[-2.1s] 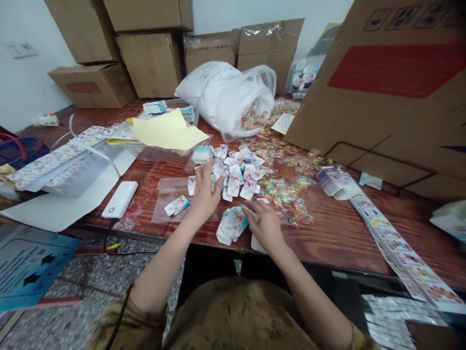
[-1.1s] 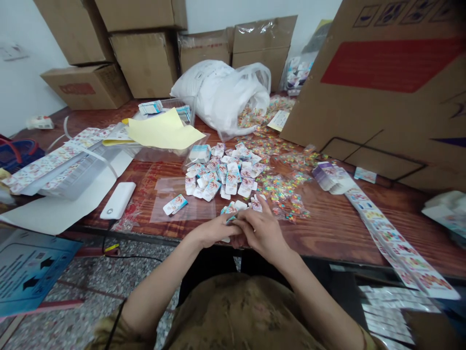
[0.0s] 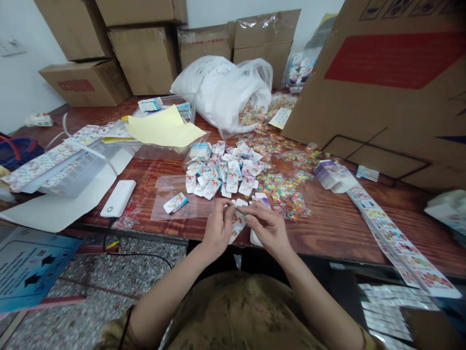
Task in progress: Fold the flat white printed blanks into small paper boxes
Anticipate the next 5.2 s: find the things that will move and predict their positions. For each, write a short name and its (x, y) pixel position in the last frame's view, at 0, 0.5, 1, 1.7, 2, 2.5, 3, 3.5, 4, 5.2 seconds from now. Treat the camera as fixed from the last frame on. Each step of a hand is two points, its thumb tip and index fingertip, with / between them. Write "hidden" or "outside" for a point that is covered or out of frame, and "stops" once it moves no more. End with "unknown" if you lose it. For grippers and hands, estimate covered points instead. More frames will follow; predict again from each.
small white and blue paper box: (237, 223) (239, 221) (240, 220) (234, 205) (212, 171) hidden hidden hidden hidden hidden
small white and blue paper box: hidden hidden hidden hidden (234, 214) (232, 212) (233, 212) (232, 212) (233, 216) (244, 225)
left hand: (232, 206)/(232, 207) (233, 210)/(234, 212) (235, 209)/(235, 213) (227, 193)/(227, 199) (213, 171)/(211, 165) (228, 224)/(225, 215) (231, 224)/(227, 211) (231, 220)/(230, 209) (247, 224)/(247, 227) (260, 239)/(249, 223)
right hand: (244, 216)/(237, 210) (243, 212)/(241, 208) (244, 211)/(242, 211) (236, 214)/(236, 198) (244, 209)/(245, 196) (234, 213)/(236, 207) (233, 208)/(236, 207) (235, 208)/(237, 214) (241, 213)/(245, 220) (247, 224)/(248, 215)

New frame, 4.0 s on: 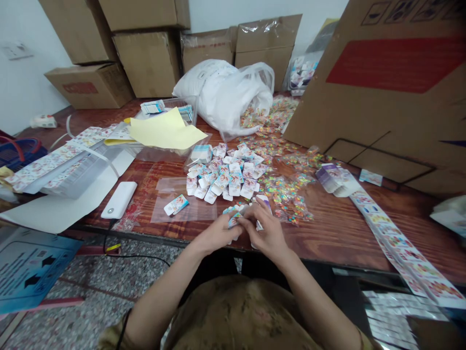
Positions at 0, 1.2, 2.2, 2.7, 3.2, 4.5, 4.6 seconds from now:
small white and blue paper box: (234, 220) (245, 229) (244, 222) (244, 224) (239, 223) (264, 183) (264, 183)
left hand: (248, 228)/(248, 231) (261, 244)/(251, 227) (238, 213)/(239, 214) (238, 217)/(239, 217) (233, 212)/(233, 215) (235, 219)/(231, 213) (241, 223)/(241, 221)
right hand: (242, 217)/(246, 224) (248, 228)/(249, 219) (251, 217)/(247, 217) (246, 219)/(248, 215) (241, 223)/(238, 217) (238, 211)/(236, 217) (240, 216)/(236, 221)

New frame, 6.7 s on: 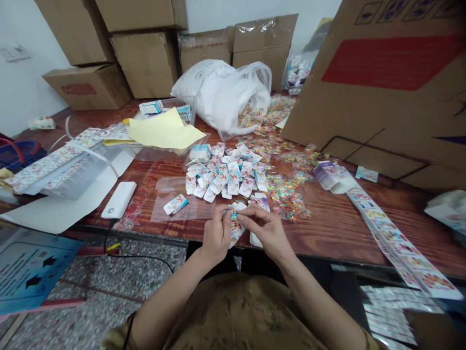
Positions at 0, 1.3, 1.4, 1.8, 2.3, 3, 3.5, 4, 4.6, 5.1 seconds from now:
small white and blue paper box: (235, 225) (237, 231) (237, 231) (239, 231) (241, 229) (237, 203) hidden hidden hidden hidden
left hand: (229, 214)/(230, 210) (237, 208)/(232, 211) (236, 207)/(231, 210) (236, 210)/(231, 212) (236, 214)/(235, 213) (220, 207)/(219, 204) (234, 218)/(226, 208) (236, 222)/(228, 208) (233, 217)/(227, 206) (234, 216)/(228, 206)
right hand: (238, 218)/(237, 217) (244, 215)/(242, 215) (244, 216)/(243, 215) (247, 212)/(246, 211) (244, 216)/(245, 219) (245, 194)/(241, 185) (265, 188)/(264, 183) (247, 218)/(250, 205) stops

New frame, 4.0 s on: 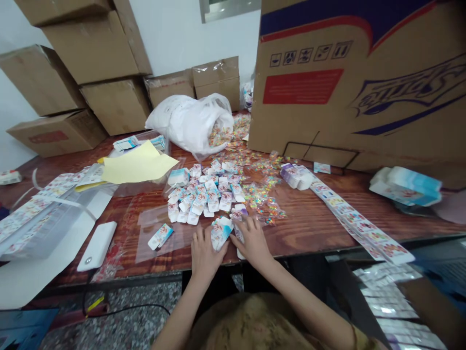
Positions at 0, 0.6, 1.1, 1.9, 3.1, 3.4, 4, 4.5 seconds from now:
left hand: (223, 240)/(212, 228) (220, 235)/(211, 226) (219, 235)/(212, 225) (217, 236)/(209, 228) (221, 239)/(217, 230) (227, 240)/(226, 227) (235, 243)/(230, 238) (233, 246)/(231, 239)
right hand: (232, 234)/(232, 220) (233, 233)/(232, 220) (232, 234)/(230, 219) (232, 238)/(228, 221) (231, 241)/(227, 227) (238, 234)/(235, 223) (247, 236)/(244, 224) (229, 227)/(232, 228)

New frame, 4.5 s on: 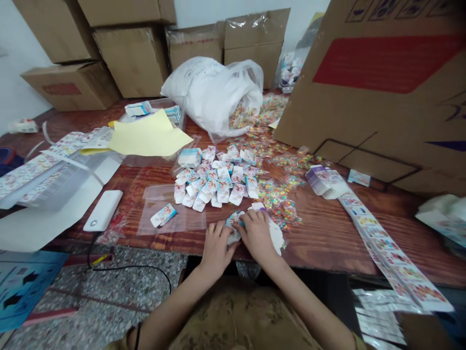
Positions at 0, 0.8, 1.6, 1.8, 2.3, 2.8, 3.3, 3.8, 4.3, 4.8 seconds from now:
small white and blue paper box: (235, 226) (237, 236) (247, 237) (248, 235) (246, 236) (214, 186) hidden hidden hidden hidden
small white and blue paper box: hidden hidden hidden hidden hidden (235, 225) (237, 227) (237, 224) (239, 234) (246, 229)
left hand: (235, 241)/(234, 234) (256, 254)/(246, 251) (238, 218)/(240, 219) (239, 221)/(240, 219) (241, 222)/(244, 218) (226, 191)/(222, 184) (233, 231)/(230, 218) (237, 221)/(235, 218) (262, 250)/(245, 259) (262, 242)/(250, 220)
right hand: (235, 221)/(237, 222) (248, 238)/(249, 245) (256, 226)/(249, 223) (251, 229)/(249, 225) (254, 230)/(247, 233) (240, 221)/(242, 218) (241, 221)/(245, 220) (244, 218)/(244, 224) (248, 233)/(247, 240) (250, 226)/(251, 219)

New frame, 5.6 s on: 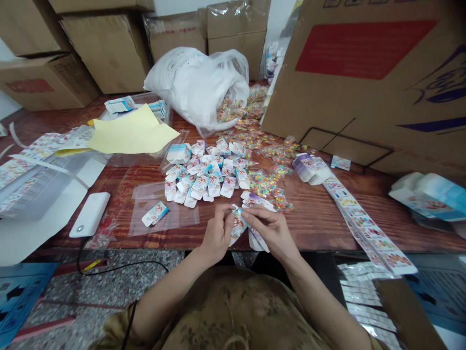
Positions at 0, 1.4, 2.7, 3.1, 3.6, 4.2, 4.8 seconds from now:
small white and blue paper box: (237, 224) (223, 193) hidden hidden hidden hidden hidden
small white and purple paper box: hidden (253, 204) (256, 210) (255, 210) (263, 215) (262, 222) (253, 224)
left hand: (232, 215)/(233, 210) (218, 185)/(218, 182) (259, 210)/(245, 203) (260, 218)/(252, 207) (284, 226)/(278, 233) (279, 238)/(265, 226) (247, 209)/(247, 211)
right hand: (242, 216)/(238, 212) (258, 209)/(258, 195) (265, 211)/(264, 205) (257, 208)/(254, 205) (271, 215)/(270, 222) (266, 218)/(265, 208) (259, 218)/(257, 214)

